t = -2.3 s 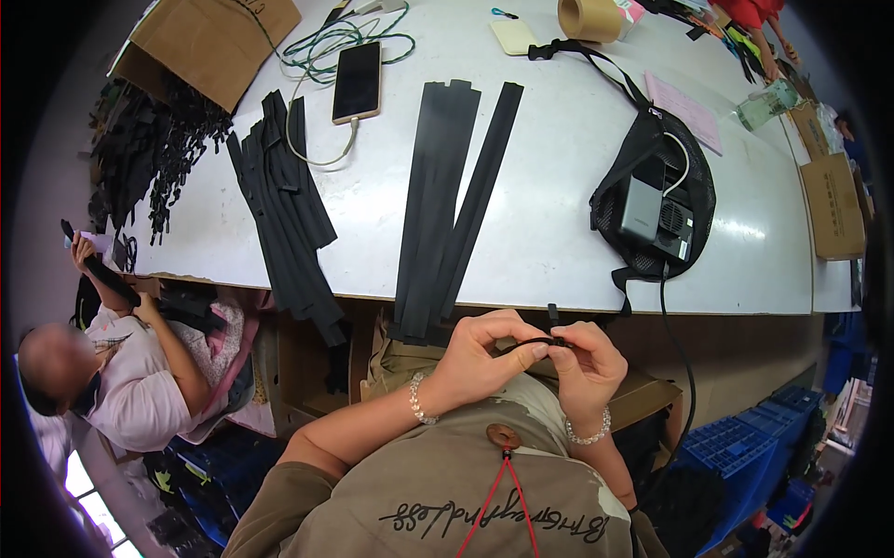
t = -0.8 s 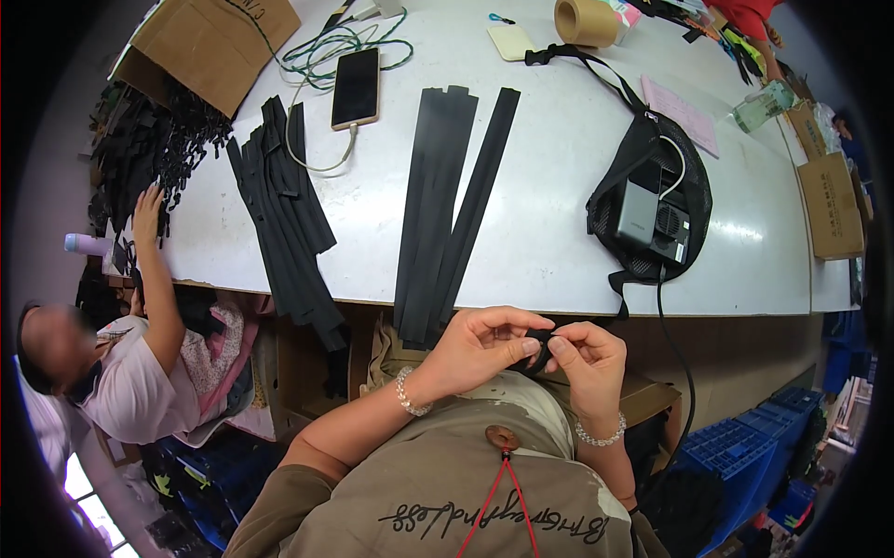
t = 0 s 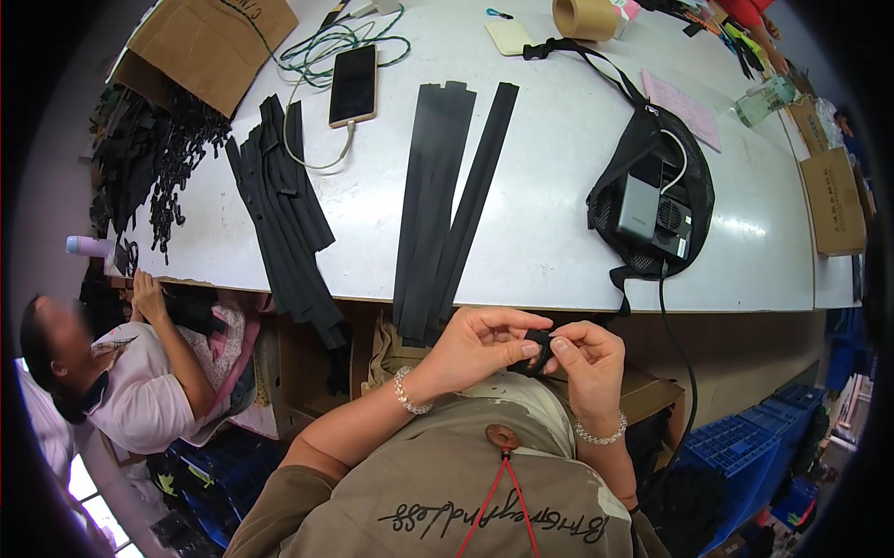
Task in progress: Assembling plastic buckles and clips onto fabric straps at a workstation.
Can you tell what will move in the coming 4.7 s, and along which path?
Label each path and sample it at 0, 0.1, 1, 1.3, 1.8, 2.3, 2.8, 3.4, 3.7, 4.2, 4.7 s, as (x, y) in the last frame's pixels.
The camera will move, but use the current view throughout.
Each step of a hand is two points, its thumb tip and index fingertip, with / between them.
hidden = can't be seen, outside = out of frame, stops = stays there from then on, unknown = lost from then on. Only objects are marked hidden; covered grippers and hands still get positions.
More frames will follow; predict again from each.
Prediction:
black zipper strip with slider: (539, 349) (541, 349) (526, 350) (525, 340) (524, 334) (535, 341) (533, 341) (552, 309) (535, 294) (553, 289) (549, 318)
left hand: (537, 346)/(550, 323) (536, 350)/(548, 328) (520, 342)/(518, 338) (511, 323)/(515, 322) (513, 317)/(519, 317) (521, 343)/(524, 335) (541, 328)/(546, 312) (568, 277)/(567, 280) (565, 227)/(551, 249) (565, 210)/(556, 239) (570, 227)/(559, 265)
right hand: (557, 342)/(551, 338) (556, 342)/(553, 339) (538, 340)/(536, 337) (534, 323)/(533, 322) (534, 320)/(533, 321) (546, 343)/(550, 338) (553, 329)/(544, 309) (562, 291)/(547, 268) (551, 273)/(532, 271) (555, 259)/(534, 265) (563, 282)/(520, 281)

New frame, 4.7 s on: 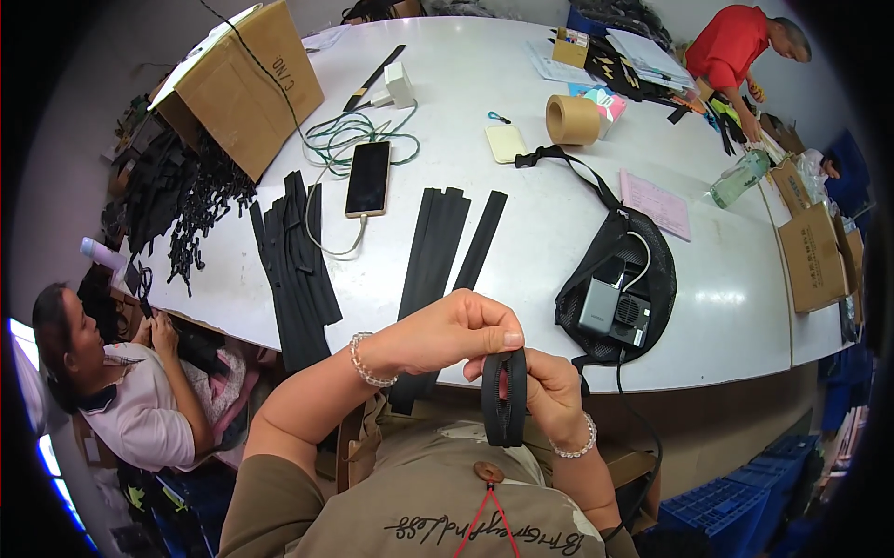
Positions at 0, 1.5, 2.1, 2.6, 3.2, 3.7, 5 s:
black zipper strip with slider: (504, 399) (505, 380) (497, 374) (494, 362) (370, 332) (300, 288) (300, 265)
left hand: (524, 335)/(515, 361) (513, 328)/(520, 316) (498, 343)/(514, 340) (490, 318)/(508, 321) (362, 282)/(384, 284) (282, 225)/(274, 216) (195, 207)/(197, 214)
right hand: (515, 374)/(485, 371) (507, 391)/(488, 390) (496, 388)/(484, 387) (497, 378)/(486, 382) (451, 403)/(440, 378) (492, 380)/(486, 370) (500, 374)/(492, 369)

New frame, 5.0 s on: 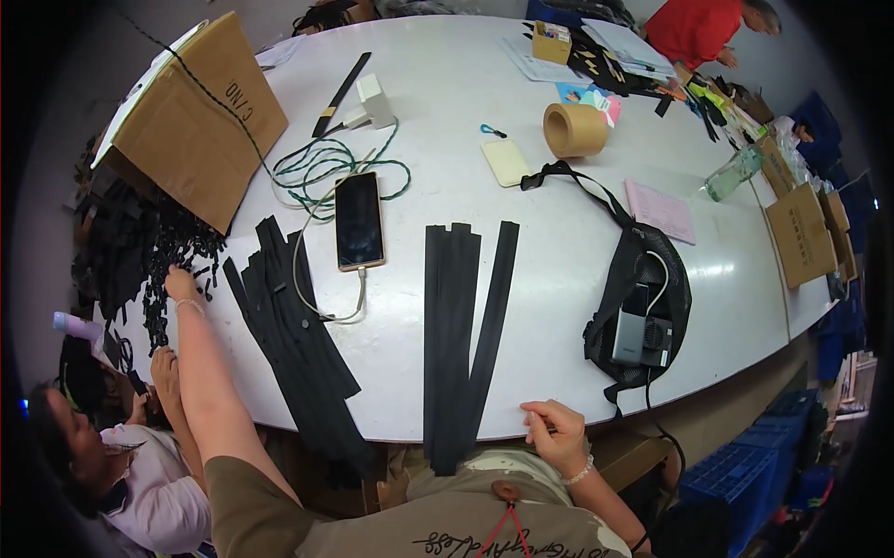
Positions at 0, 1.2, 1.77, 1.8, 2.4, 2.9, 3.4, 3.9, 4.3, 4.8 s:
black zipper strip: (492, 324) (492, 324) (492, 324) (492, 324) (594, 374) (587, 425) (526, 468) (550, 410) (562, 435) (562, 456)
handful of black zipper sliders: (176, 272) (556, 296) stops
left hand: (172, 264)/(175, 271) (506, 266)/(492, 259) (483, 280)/(472, 282) (483, 281)/(472, 284) (548, 448)/(538, 432) (540, 468)/(533, 452) (519, 487)/(516, 474) (546, 401)/(554, 386) (559, 425)/(562, 423) (576, 438)/(557, 447)
right hand: (535, 415)/(526, 411) (530, 414)/(521, 410) (532, 411)/(525, 407) (533, 411)/(525, 406) (591, 398)/(589, 388) (638, 391)/(640, 396) (528, 496)/(524, 467) (549, 445)/(533, 444) (596, 408)/(581, 405) (572, 428)/(576, 438)

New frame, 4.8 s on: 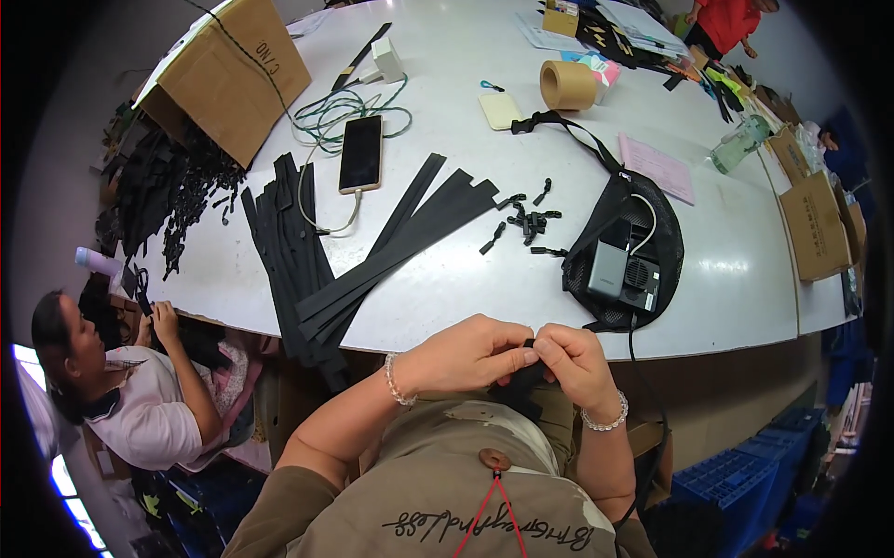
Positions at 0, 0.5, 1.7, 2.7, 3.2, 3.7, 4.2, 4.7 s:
black zipper strip: (525, 377) (527, 339) (539, 344) (546, 353) (542, 359) (528, 376) (544, 368) (537, 375)
black zipper slider with pull tab: (493, 237) (493, 237) (513, 274) (518, 322) (516, 330) (525, 346) (521, 327) (524, 329)
left hand: (539, 356)/(521, 368) (499, 303)/(515, 323) (514, 263)/(517, 265) (525, 333)/(527, 311) (523, 340)/(523, 320) (519, 335)/(527, 338) (522, 342)/(530, 321) (523, 341)/(534, 320)
right hand: (538, 347)/(543, 363) (591, 330)/(569, 337) (543, 321)/(530, 332) (551, 329)/(539, 335) (538, 334)/(537, 327) (533, 341)/(530, 329) (544, 342)/(532, 343) (537, 346)/(526, 356)

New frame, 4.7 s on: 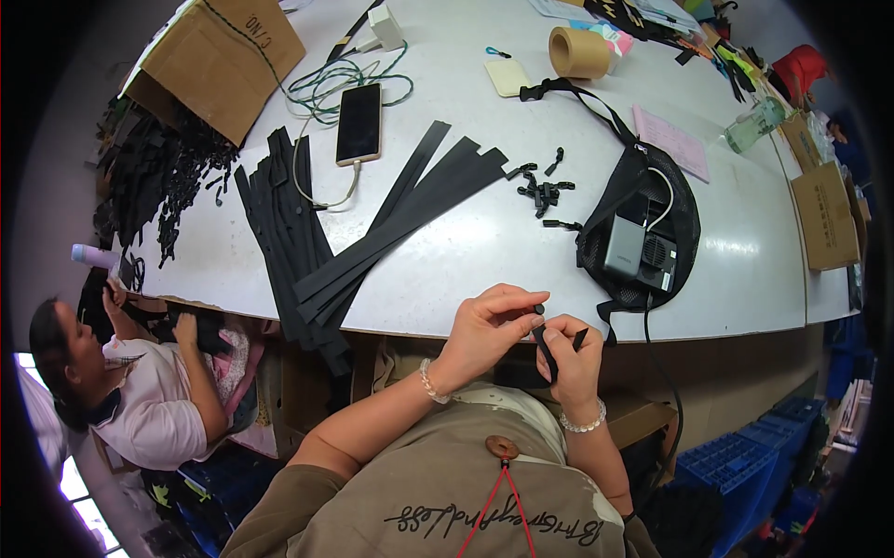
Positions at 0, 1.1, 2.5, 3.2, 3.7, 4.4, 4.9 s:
left hand: (535, 321)/(547, 299) (529, 322)/(547, 307) stops

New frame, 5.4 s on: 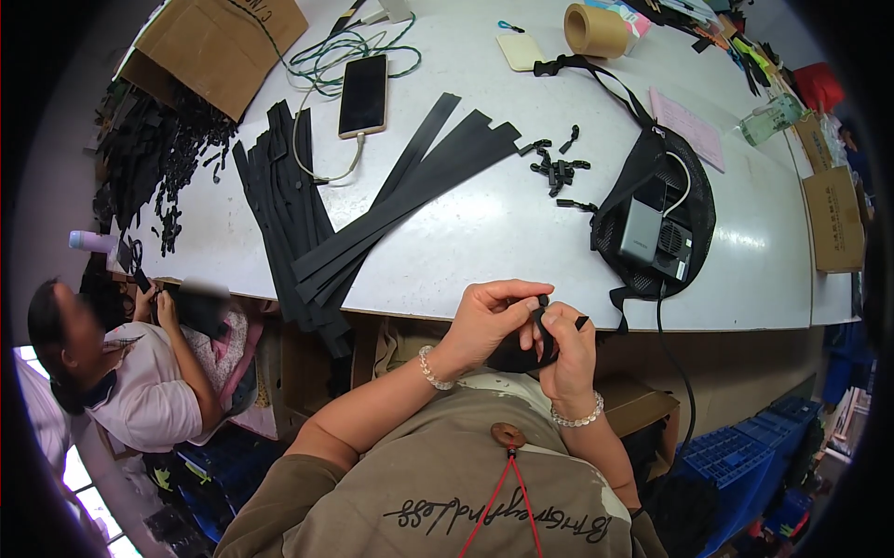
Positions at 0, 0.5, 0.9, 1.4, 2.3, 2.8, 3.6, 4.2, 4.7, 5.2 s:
black zipper strip: (545, 343) (543, 344) (544, 344) (543, 345) (526, 321) (527, 337) (532, 349) (528, 341) stops
left hand: (534, 304)/(551, 294) (535, 308)/(552, 296) (535, 311)/(552, 301) (533, 310)/(552, 301) (522, 307)/(540, 296) (523, 314)/(525, 303) (528, 323)/(529, 317) (529, 319)/(527, 317) stops
right hand: (553, 314)/(544, 335) (553, 315)/(543, 336) (555, 315)/(545, 337) (553, 316)/(542, 338) (556, 306)/(550, 300) (539, 318)/(536, 301) stops

